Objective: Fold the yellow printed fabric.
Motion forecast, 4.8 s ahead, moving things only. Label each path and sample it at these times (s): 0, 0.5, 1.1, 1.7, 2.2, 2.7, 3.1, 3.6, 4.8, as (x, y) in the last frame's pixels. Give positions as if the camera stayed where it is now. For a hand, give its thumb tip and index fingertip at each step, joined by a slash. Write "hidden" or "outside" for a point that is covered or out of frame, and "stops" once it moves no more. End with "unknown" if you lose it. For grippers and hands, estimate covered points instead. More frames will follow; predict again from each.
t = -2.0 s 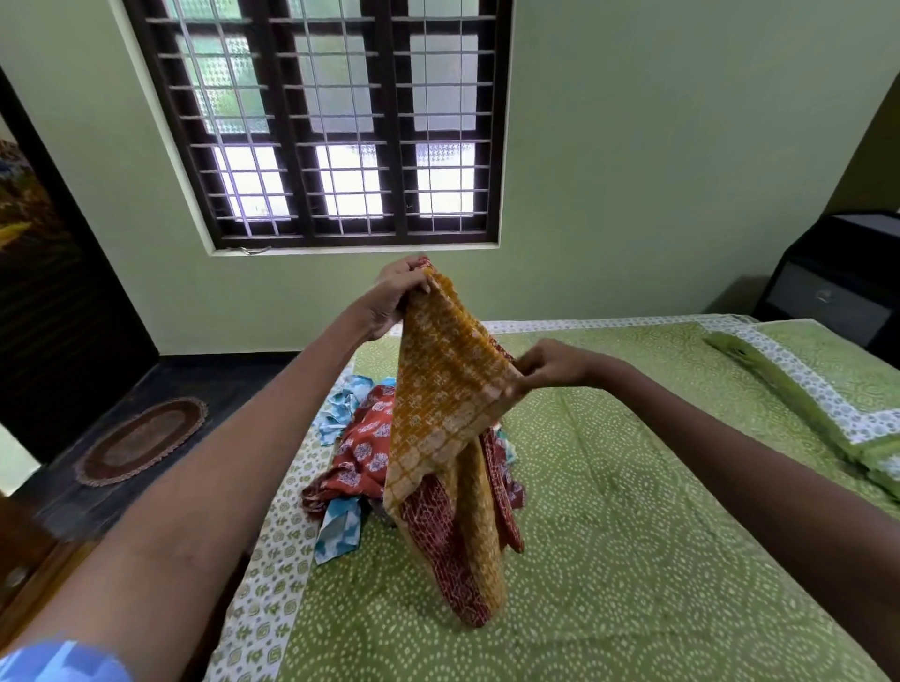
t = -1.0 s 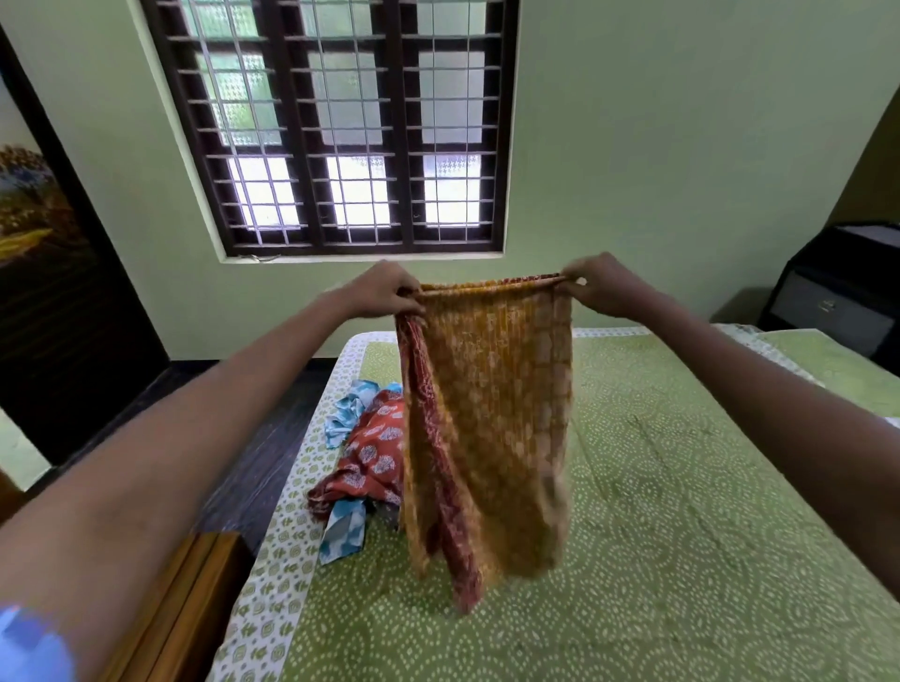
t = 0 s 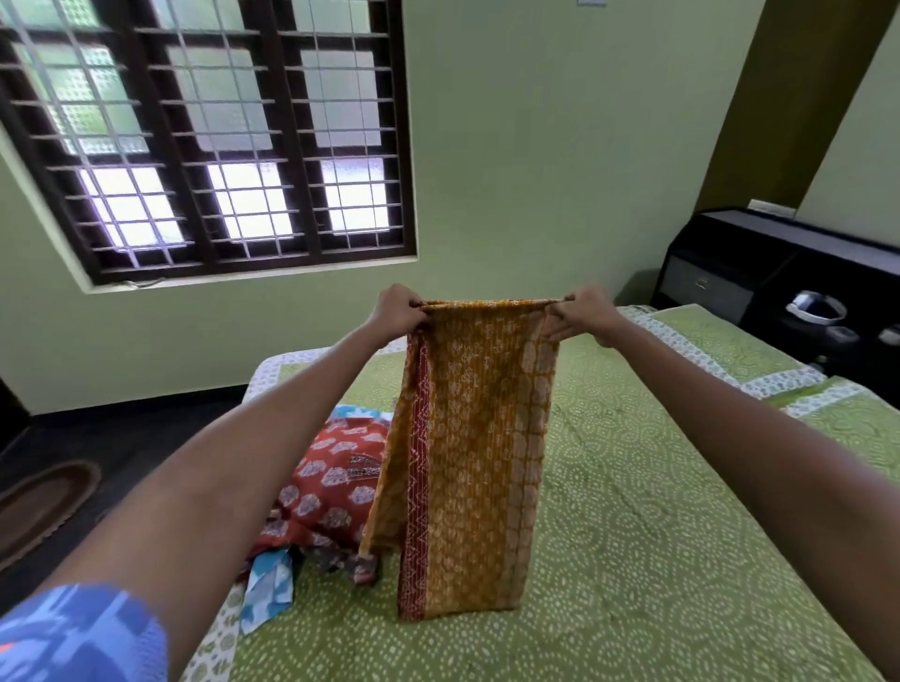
yellow printed fabric with red border: (471, 453) (538, 354) (552, 451) (518, 612) (515, 608) (517, 591) (514, 598) (507, 579) (526, 593)
left hand: (418, 321)/(418, 327) (493, 258)/(502, 263) (490, 468)/(490, 479) outside (459, 648)/(461, 646) (472, 618)/(474, 627) (466, 587)/(472, 601) (430, 543)/(437, 550) (485, 648)/(481, 627)
right hand: (552, 312)/(554, 321) (618, 251)/(623, 259) (606, 484)/(612, 490) outside (488, 646)/(484, 649) (467, 573)/(471, 568) (501, 558)/(508, 553) (516, 561)/(516, 555) (578, 629)/(583, 627)

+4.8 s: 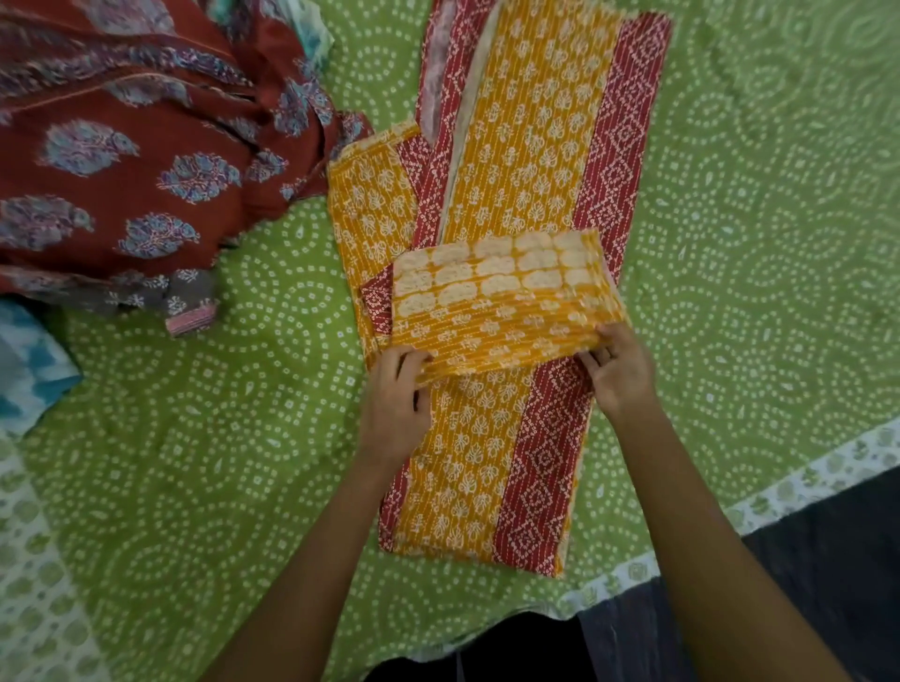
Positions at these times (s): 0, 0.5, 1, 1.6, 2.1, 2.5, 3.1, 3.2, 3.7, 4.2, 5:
yellow printed fabric with red border: (506, 288) (507, 294) (502, 290) (497, 292) (505, 302) (511, 301) (514, 310) (508, 311) (506, 320) (514, 284) (506, 291)
left hand: (439, 384)/(431, 353) (377, 289)/(365, 292) (217, 332)/(242, 312) (469, 389)/(488, 339) (439, 288)/(443, 243) (450, 274)/(424, 276) (451, 273)/(434, 259) (444, 277)/(425, 261) (464, 393)/(484, 353) (415, 274)/(456, 314) (442, 395)/(432, 405)
right hand: (593, 330)/(602, 326) (425, 310)/(424, 310) (443, 318)/(439, 314) (503, 317)/(525, 298) (573, 337)/(574, 333) (605, 345)/(609, 335) (410, 405)/(435, 434) (402, 402)/(430, 432) (555, 553)/(501, 504) (589, 312)/(578, 330) (590, 400)/(580, 393)

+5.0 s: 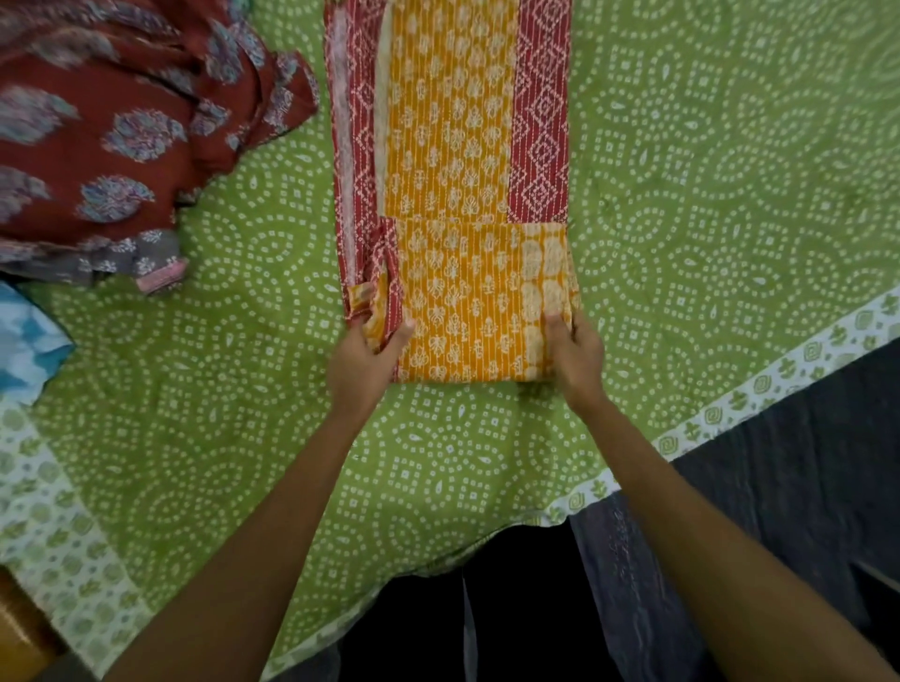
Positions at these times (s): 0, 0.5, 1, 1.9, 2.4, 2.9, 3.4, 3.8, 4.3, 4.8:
yellow printed fabric with red border: (457, 211) (451, 215) (451, 207) (454, 214) (450, 240) (449, 230) (444, 231) (456, 227) (460, 238) (458, 240)
left hand: (406, 319)/(398, 331) (382, 302)/(385, 271) (386, 260)/(410, 245) (383, 257)/(381, 286) (366, 284)/(340, 288) (440, 266)/(427, 210) (372, 255)/(383, 217) (331, 191)/(361, 207) (388, 228)/(335, 242) (395, 219)/(354, 244)
right hand: (554, 311)/(545, 307) (556, 321)/(550, 275) (539, 336)/(514, 300) (537, 238)/(548, 248) (554, 277)/(564, 280) (462, 259)/(491, 204) (514, 306)/(512, 290) (599, 177)/(560, 213) (568, 222)/(581, 239) (518, 217)/(532, 237)

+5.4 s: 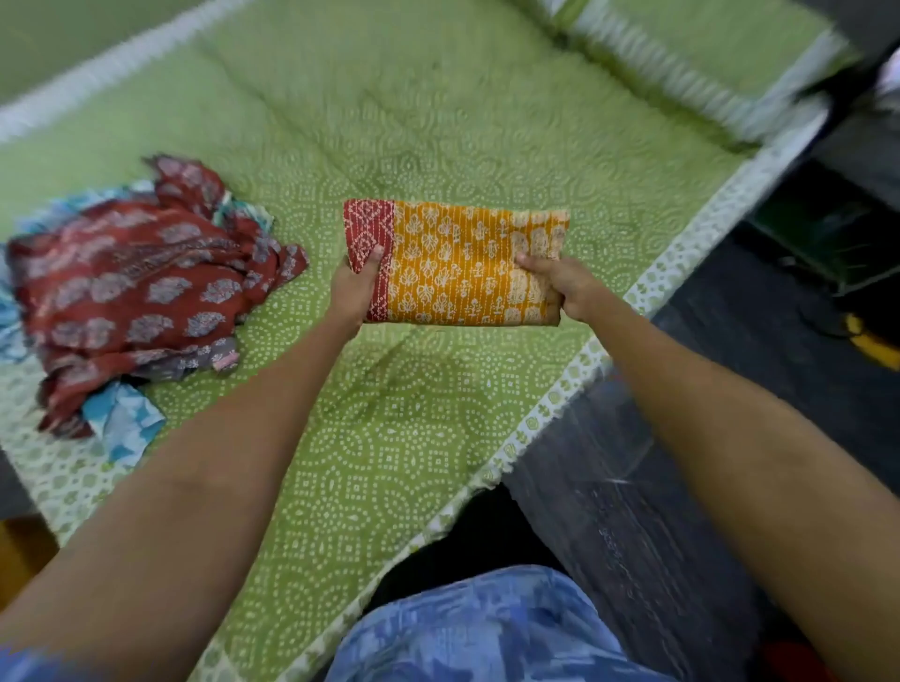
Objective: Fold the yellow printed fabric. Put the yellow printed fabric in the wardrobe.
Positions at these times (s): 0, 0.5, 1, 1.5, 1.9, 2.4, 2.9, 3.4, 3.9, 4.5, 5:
yellow printed fabric with red border: (456, 264) (721, 149) outside outside outside outside outside outside outside outside outside
left hand: (381, 250)/(372, 254) (657, 85)/(634, 93) outside outside outside outside outside outside outside outside outside
right hand: (513, 263)/(515, 262) (847, 169)/(838, 168) outside outside outside unknown

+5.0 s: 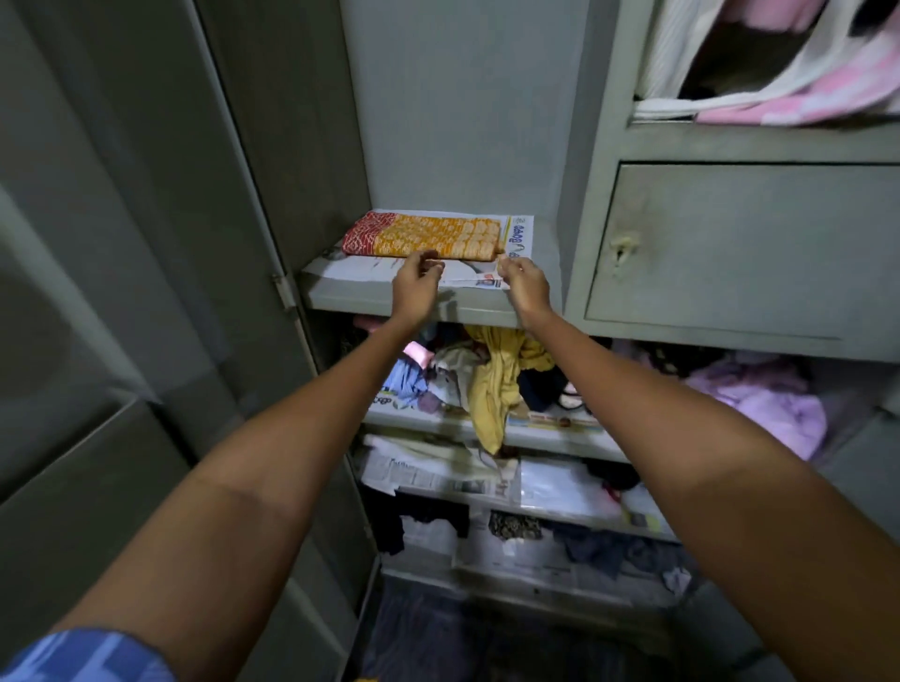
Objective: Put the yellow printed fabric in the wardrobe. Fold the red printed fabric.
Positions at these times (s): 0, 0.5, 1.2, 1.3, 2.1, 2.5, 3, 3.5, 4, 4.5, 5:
left hand: (436, 271)/(437, 260) (526, 505)/(529, 491) outside unknown
right hand: (498, 258)/(493, 270) (593, 511)/(581, 522) unknown

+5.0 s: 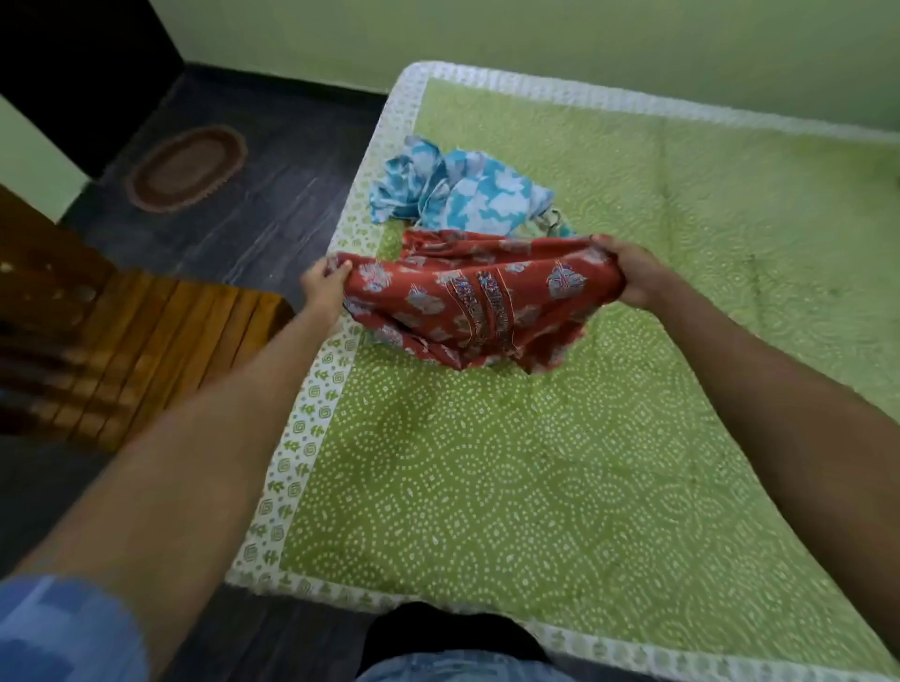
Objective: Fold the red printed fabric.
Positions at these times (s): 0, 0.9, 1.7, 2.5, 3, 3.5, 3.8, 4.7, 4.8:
red printed fabric with paisley motifs: (478, 298) (548, 280) (564, 251) (584, 271) (567, 222) (581, 251) (592, 248) (714, 292) (745, 281)
left hand: (350, 269)/(350, 268) outside/(371, 42) outside (726, 59)/(683, 73) outside outside (587, 30)/outside (835, 108)/(845, 100) (870, 102)/(870, 93)
right hand: (593, 241)/(576, 246) (884, 138)/(891, 142) outside (744, 49)/(744, 51) (752, 159)/(780, 113) (873, 67)/(880, 76) outside outside outside

